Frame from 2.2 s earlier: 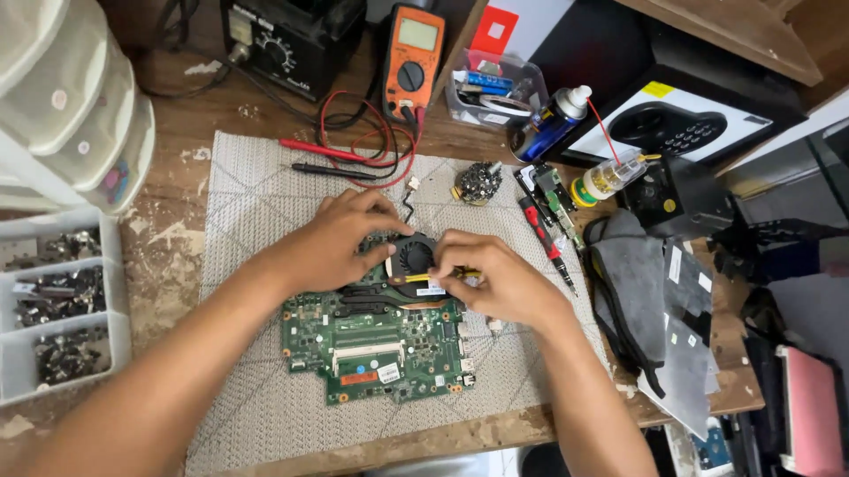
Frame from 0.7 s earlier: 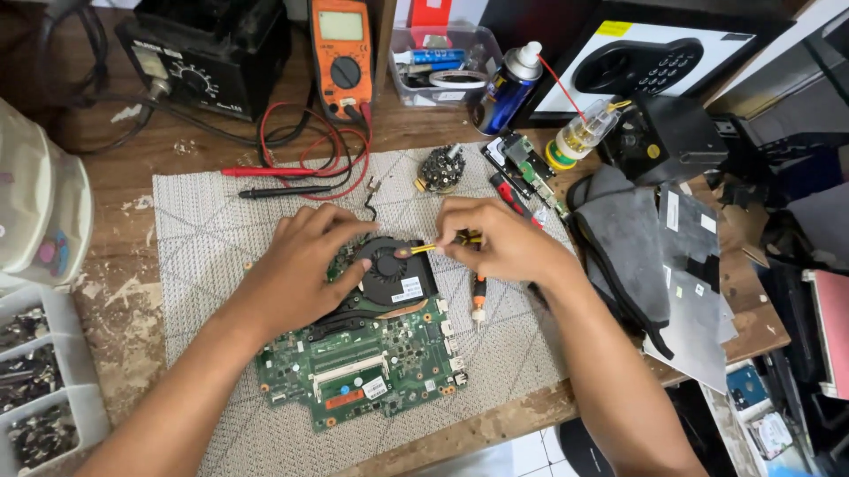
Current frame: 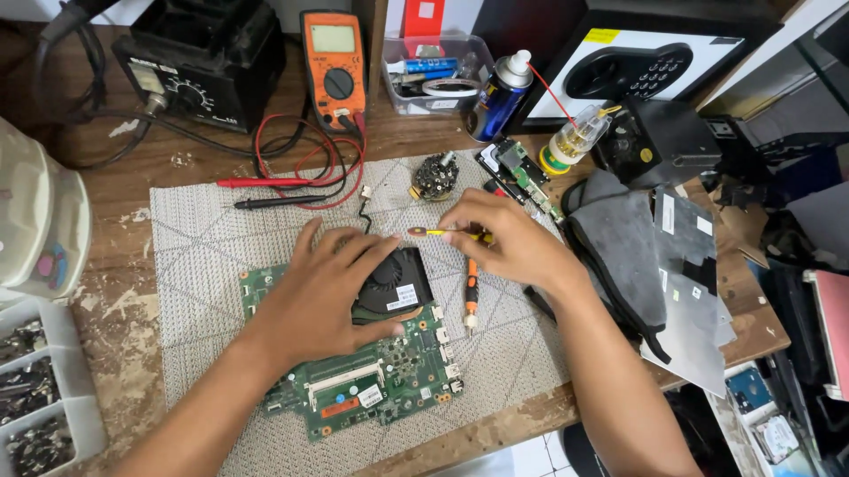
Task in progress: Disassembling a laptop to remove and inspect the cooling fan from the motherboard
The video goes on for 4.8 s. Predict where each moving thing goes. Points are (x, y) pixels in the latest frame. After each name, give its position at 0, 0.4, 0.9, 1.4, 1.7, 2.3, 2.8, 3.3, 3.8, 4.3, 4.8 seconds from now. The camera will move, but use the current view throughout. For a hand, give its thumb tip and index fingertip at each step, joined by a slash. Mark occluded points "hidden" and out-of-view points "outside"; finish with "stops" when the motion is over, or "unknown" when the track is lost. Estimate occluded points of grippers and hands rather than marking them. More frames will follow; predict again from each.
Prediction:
green laptop motherboard with cooling fan: (353, 347) (344, 360) (340, 363) (338, 372) (323, 354) (321, 355) (322, 354) (323, 358) (329, 365) (333, 371) (334, 371)
small yellow-handled brush: (462, 235) (465, 237) (446, 249) (457, 236) (452, 215) (443, 223) (443, 223) (447, 225) (449, 240) (435, 254) (452, 260)
left hand: (402, 330)/(400, 241) (395, 335)/(387, 238) (419, 328)/(373, 262) (421, 330)/(379, 265) (393, 306)/(352, 245) (388, 308)/(362, 245) (391, 306)/(363, 244) (392, 308)/(361, 246) (395, 319)/(373, 246) (406, 336)/(390, 258) (413, 332)/(393, 259)
right hand: (450, 237)/(440, 235) (436, 231)/(441, 250) (415, 249)/(436, 271) (424, 236)/(423, 253) (425, 223)/(436, 224) (430, 288)/(426, 280) (435, 252)/(435, 246) (436, 237)/(435, 220) (442, 237)/(420, 242) (438, 248)/(442, 270) (436, 259)/(455, 276)

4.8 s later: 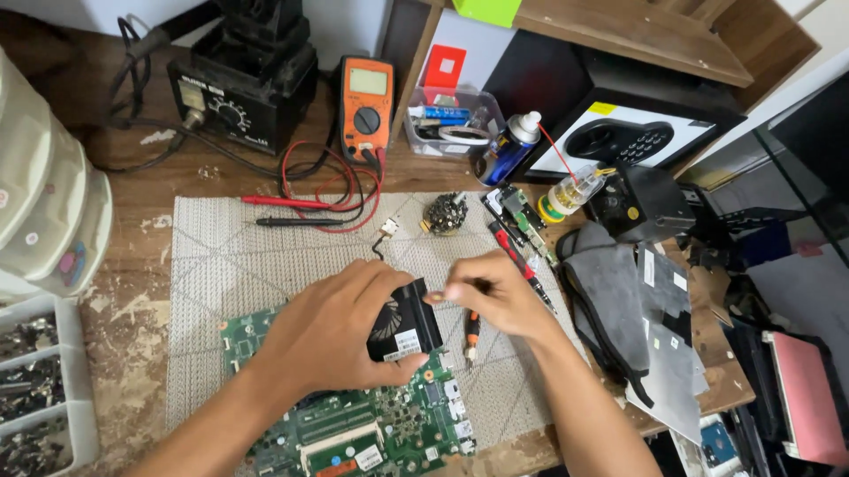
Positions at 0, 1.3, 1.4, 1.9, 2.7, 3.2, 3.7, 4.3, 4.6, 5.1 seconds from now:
green laptop motherboard with cooling fan: (348, 388) (343, 377) (338, 372) (349, 382) (329, 379) (326, 385) stops
small yellow-handled brush: (464, 290) (457, 304) (456, 295) (461, 270) (452, 271) (475, 279) stops
round magnet covered in screws: (444, 213) (444, 213) (444, 213) (444, 213) (444, 213) (444, 213) (403, 239) (384, 291) (387, 296) (381, 288)
left hand: (424, 356)/(407, 284) (406, 338)/(390, 270) (403, 336)/(387, 270) (409, 348)/(397, 279) (396, 336)/(379, 278) (386, 315)/(364, 255) (379, 283)/(369, 229) (361, 268)/(363, 264) (367, 273)/(382, 264) (359, 268)/(400, 290)
right hand: (448, 288)/(461, 306) (430, 309)/(449, 316) (425, 301)/(446, 309) (428, 269)/(446, 282) (426, 274)/(440, 279) (423, 238)/(442, 182) (390, 263)/(391, 209) (361, 342)/(370, 248) (363, 324)/(374, 264) (397, 285)/(373, 255)

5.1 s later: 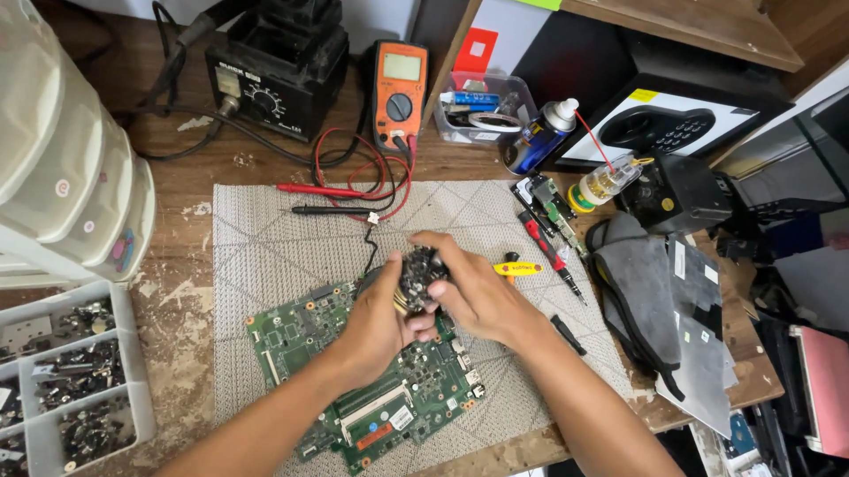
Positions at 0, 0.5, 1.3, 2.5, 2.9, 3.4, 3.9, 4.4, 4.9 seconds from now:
round magnet covered in screws: (419, 277) (413, 270) (404, 258) (402, 260) (53, 370) outside outside outside outside
left hand: (397, 256)/(435, 278) (386, 256)/(421, 279) (368, 243)/(403, 262) (374, 239)/(420, 258) outside/(87, 329) outside outside outside outside
right hand: (440, 275)/(413, 244) (419, 288)/(436, 234) (426, 270)/(428, 268) (458, 273)/(466, 265) (311, 335)/(310, 330) (30, 397)/(18, 398) outside outside outside

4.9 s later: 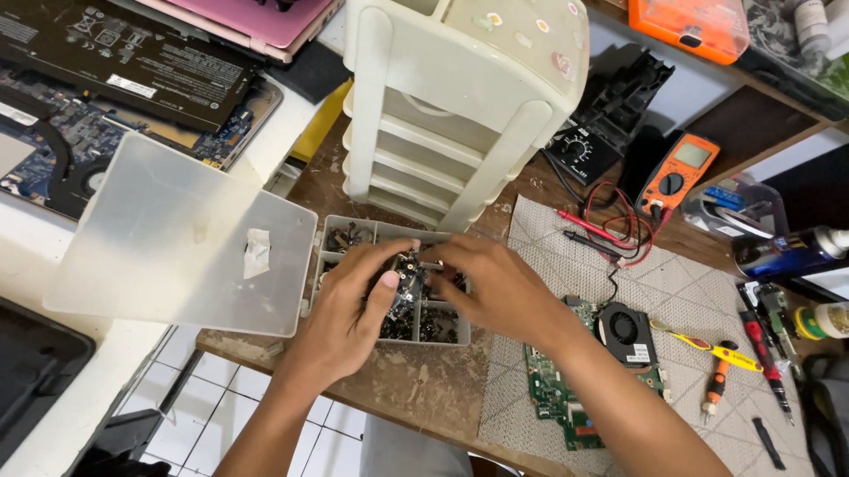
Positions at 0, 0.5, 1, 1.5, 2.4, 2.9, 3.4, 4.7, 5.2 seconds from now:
round magnet covered in screws: (405, 274) (401, 274) (402, 285) (384, 294) (399, 282) (400, 275) (400, 273) (388, 284) (391, 275)
left hand: (390, 268)/(415, 240) (390, 272)/(418, 232) (387, 268)/(419, 241) (348, 283)/(407, 242) (375, 282)/(413, 240) (377, 273)/(413, 239) (365, 267)/(407, 240) (352, 282)/(399, 250) (362, 275)/(400, 244)
right hand: (433, 275)/(414, 258) (412, 260)/(398, 260) (410, 258)/(398, 262) (438, 267)/(414, 250) (412, 278)/(400, 259) (418, 266)/(410, 252) (432, 263)/(420, 251) (401, 263)/(390, 256) (431, 264)/(411, 247)

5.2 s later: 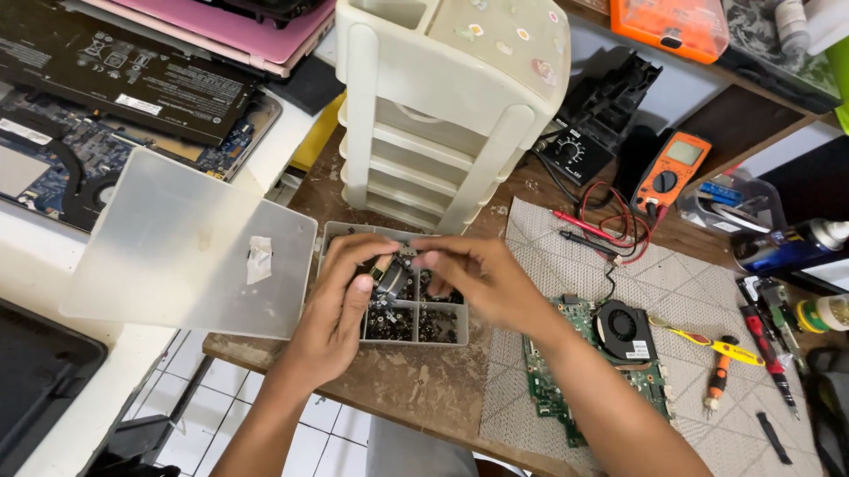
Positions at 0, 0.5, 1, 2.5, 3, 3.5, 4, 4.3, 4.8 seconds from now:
left hand: (361, 276)/(397, 245) (375, 268)/(401, 216) (370, 259)/(387, 209) (358, 259)/(383, 216) (347, 256)/(394, 225) (363, 254)/(388, 228) (397, 287)/(401, 224) (408, 294)/(415, 234) (398, 324)/(398, 237)
right hand: (428, 264)/(409, 249) (392, 285)/(392, 231) (378, 296)/(378, 236) (413, 255)/(384, 244) (414, 270)/(405, 262) (381, 292)/(373, 278) (386, 288)/(391, 291) (407, 288)/(407, 292) (426, 276)/(419, 231)

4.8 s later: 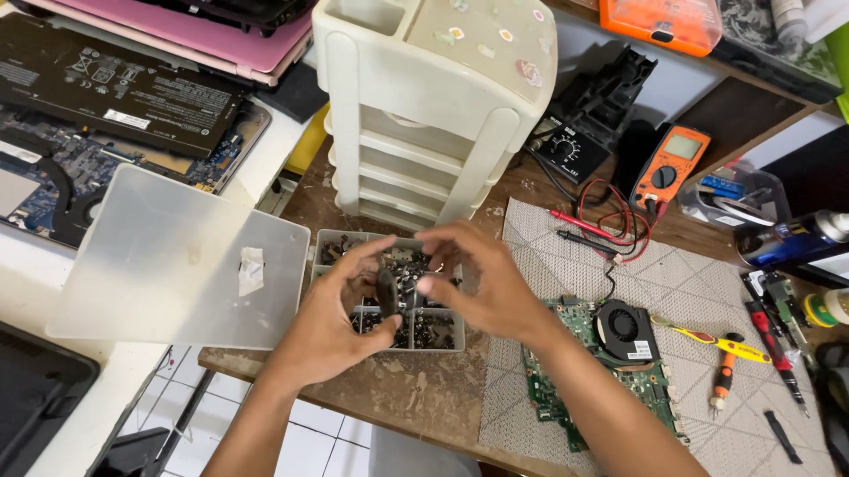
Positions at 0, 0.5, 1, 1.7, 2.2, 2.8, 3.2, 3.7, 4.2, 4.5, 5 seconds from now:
left hand: (393, 332)/(390, 244) (382, 339)/(387, 241) (399, 327)/(402, 241) (389, 328)/(388, 257) (391, 330)/(392, 257) (394, 329)/(395, 255) (390, 329)/(393, 262) (387, 331)/(389, 272) (381, 329)/(385, 268) (379, 323)/(383, 260) (377, 309)/(383, 243)
right hand: (419, 284)/(411, 238) (393, 303)/(379, 250) (389, 308)/(388, 262) (388, 301)/(390, 276) (393, 302)/(392, 280) (406, 273)/(398, 277) (424, 268)/(407, 261) (409, 329)/(394, 263) (391, 324)/(389, 264) (395, 304)/(390, 258) (409, 278)/(392, 242)

